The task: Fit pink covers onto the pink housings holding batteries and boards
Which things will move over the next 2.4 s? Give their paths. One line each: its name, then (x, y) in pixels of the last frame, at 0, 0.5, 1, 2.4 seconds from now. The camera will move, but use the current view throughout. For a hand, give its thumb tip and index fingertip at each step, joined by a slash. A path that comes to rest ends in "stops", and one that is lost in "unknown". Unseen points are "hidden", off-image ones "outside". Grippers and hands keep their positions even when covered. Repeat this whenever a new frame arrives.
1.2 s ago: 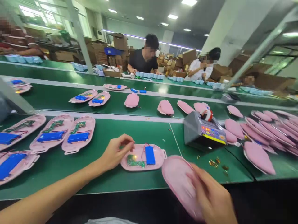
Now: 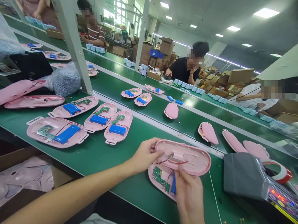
pink oval cover with wires: (183, 157) (186, 157) (182, 155) (179, 177)
left hand: (168, 151)/(166, 140) (180, 150)/(175, 145) (176, 153)/(176, 149) (158, 186)/(176, 162)
right hand: (187, 162)/(190, 153) outside (229, 179)/(224, 183) (174, 191)/(170, 174)

